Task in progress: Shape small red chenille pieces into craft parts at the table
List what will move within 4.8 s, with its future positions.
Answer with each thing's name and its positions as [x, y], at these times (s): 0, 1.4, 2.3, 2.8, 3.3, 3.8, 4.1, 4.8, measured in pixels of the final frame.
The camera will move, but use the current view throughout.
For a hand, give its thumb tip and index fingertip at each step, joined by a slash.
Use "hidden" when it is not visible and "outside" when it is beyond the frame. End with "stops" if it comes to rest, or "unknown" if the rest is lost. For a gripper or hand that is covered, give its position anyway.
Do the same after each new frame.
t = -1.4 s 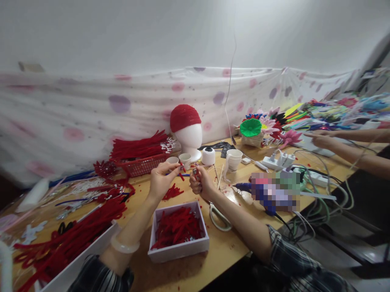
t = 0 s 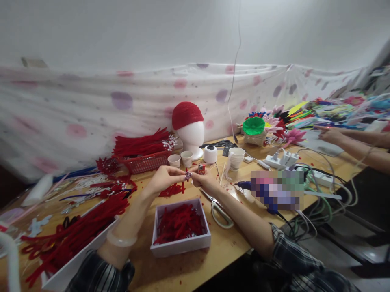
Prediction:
red lighter: [201, 170] [196, 174] [201, 171] [201, 172] [201, 171] [199, 171] [199, 170] [196, 178]
short red chenille piece: [183, 184] [184, 172] [175, 202] hidden hidden hidden hidden hidden
left hand: [190, 179]/[188, 177] [187, 169]/[183, 165] [185, 201]/[187, 194] [182, 164]/[176, 167] [172, 156]/[174, 157] [182, 164]/[179, 160] [184, 167]/[181, 164] [180, 160]/[177, 158]
right hand: [189, 173]/[189, 177] [193, 170]/[196, 180] [199, 161]/[200, 175] [187, 174]/[184, 175] [187, 172]/[189, 178] [188, 173]/[189, 179] [187, 173]/[188, 178] [194, 170]/[196, 181]

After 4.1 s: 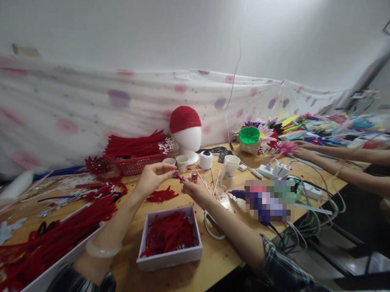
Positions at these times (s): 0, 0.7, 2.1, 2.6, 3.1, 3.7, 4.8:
red lighter: [194, 177] [190, 184] [195, 176] [196, 176] [191, 183] [188, 183] [197, 176]
short red chenille piece: [179, 177] [177, 172] [190, 173] [184, 171] [179, 172] [180, 172] hidden
left hand: [180, 173]/[176, 169] [175, 165]/[172, 163] [180, 175]/[183, 178] [181, 174]/[181, 171] [181, 171]/[177, 170] [182, 172]/[178, 169] [174, 191]/[167, 192]
right hand: [182, 179]/[182, 184] [189, 176]/[190, 188] [188, 173]/[185, 180] [184, 178]/[183, 180] [188, 174]/[187, 189] [185, 175]/[185, 191] [198, 167]/[195, 180]

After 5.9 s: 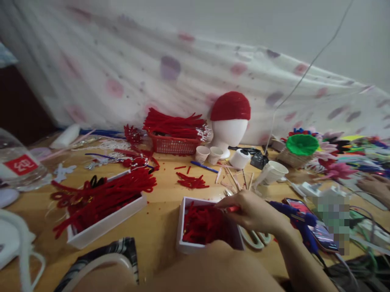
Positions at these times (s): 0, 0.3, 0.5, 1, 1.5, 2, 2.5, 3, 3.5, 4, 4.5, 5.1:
red lighter: [232, 209] [233, 210] [248, 181] [235, 177] [238, 174] [237, 178] [236, 180] [235, 181] [253, 173] [252, 177] [238, 181] [235, 183]
short red chenille piece: [180, 167] [186, 164] [190, 163] [201, 158] [212, 153] [227, 161] [233, 166] [231, 166] [235, 167] [234, 170] [229, 163] [233, 167]
right hand: [229, 212]/[217, 212] [234, 213]/[236, 219] [233, 184]/[241, 194] [227, 173]/[224, 182] [238, 183]/[230, 180] [235, 169]/[240, 187] [231, 171]/[237, 188] [232, 171]/[237, 190] [250, 169]/[241, 175] [242, 180]/[238, 184] [236, 169]/[238, 188] [234, 172]/[236, 190]

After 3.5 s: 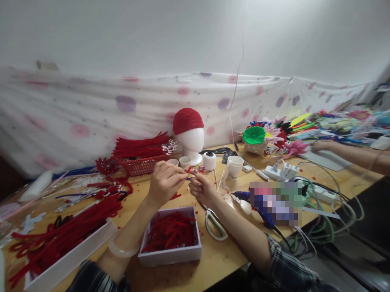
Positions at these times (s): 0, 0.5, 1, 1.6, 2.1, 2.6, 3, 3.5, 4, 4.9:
red lighter: [199, 173] [198, 176] [194, 183] [191, 185] [193, 182] [197, 178] [195, 182] [194, 182] [194, 182] [196, 178]
short red chenille piece: [189, 172] [189, 175] [180, 170] [184, 172] [183, 171] [182, 167] [181, 169] [182, 169] [180, 168] hidden
left hand: [186, 175]/[187, 178] [189, 180]/[190, 179] [182, 169]/[180, 166] [186, 171]/[183, 168] [186, 170]/[183, 168] [179, 167]/[183, 166] [185, 170]/[182, 166] [188, 172]/[183, 170] [185, 173]/[182, 171] [172, 187]/[173, 187]
right hand: [194, 170]/[192, 177] [187, 182]/[192, 186] [191, 173]/[195, 190] [189, 176]/[192, 192] [190, 175]/[193, 191] [197, 168]/[197, 185] [193, 172]/[196, 188] [190, 176]/[194, 190] [192, 172]/[195, 188] [195, 169]/[196, 185]

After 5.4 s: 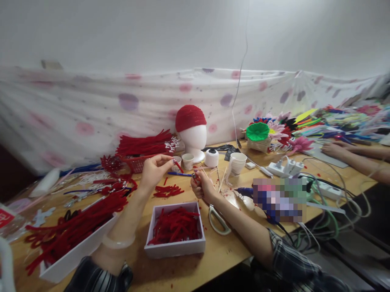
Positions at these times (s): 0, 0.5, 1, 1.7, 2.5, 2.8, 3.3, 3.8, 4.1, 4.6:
red lighter: [197, 178] [195, 179] [193, 179] [201, 171] [197, 174] [199, 176] [194, 181] [194, 180] [203, 173] [201, 175]
short red chenille piece: [179, 166] [186, 168] [185, 168] [190, 169] [185, 172] [185, 168] [187, 168] [187, 168] [180, 174] [176, 210]
left hand: [175, 161]/[173, 160] [182, 163]/[180, 162] [182, 163]/[181, 162] [190, 175]/[194, 176] [189, 169]/[186, 168] [188, 165]/[185, 164] [188, 166]/[186, 165] [189, 166]/[186, 165] [185, 175]/[183, 175] [174, 187]/[173, 189]
right hand: [194, 172]/[196, 184] [193, 173]/[195, 187] [192, 173]/[195, 187] [195, 168]/[195, 177] [195, 169]/[192, 184] [198, 168]/[201, 184] [192, 174]/[196, 188] [193, 173]/[197, 187] [201, 164]/[203, 180] [200, 165]/[201, 180]

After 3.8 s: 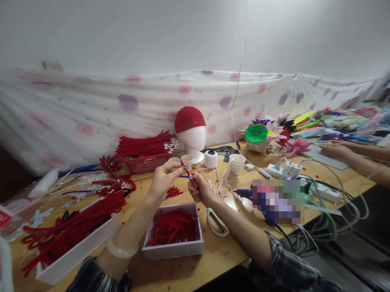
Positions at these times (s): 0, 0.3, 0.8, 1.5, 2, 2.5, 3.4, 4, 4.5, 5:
red lighter: [193, 181] [201, 174] [200, 176] [197, 177] [196, 179] [197, 176] [202, 170] [198, 173] [192, 182] [194, 180]
short red chenille piece: [185, 169] [179, 175] [174, 210] stops
short red chenille piece: hidden hidden hidden [176, 173] [186, 167] [187, 169] [192, 172] [187, 175] [184, 170] [184, 170]
left hand: [187, 167]/[185, 166] [184, 176]/[181, 176] [173, 188]/[172, 190] [177, 173]/[178, 166] [179, 167]/[186, 164] [180, 168]/[187, 167] [188, 176]/[193, 178] [190, 174]/[188, 173] [187, 168]/[183, 167] [190, 170]/[184, 169]
right hand: [192, 174]/[195, 188] [200, 165]/[201, 181] [199, 166]/[200, 182] [194, 170]/[197, 184] [193, 172]/[197, 185] [194, 171]/[198, 185] [192, 174]/[196, 179] [194, 172]/[193, 183] [190, 175]/[195, 190] [191, 174]/[195, 190]

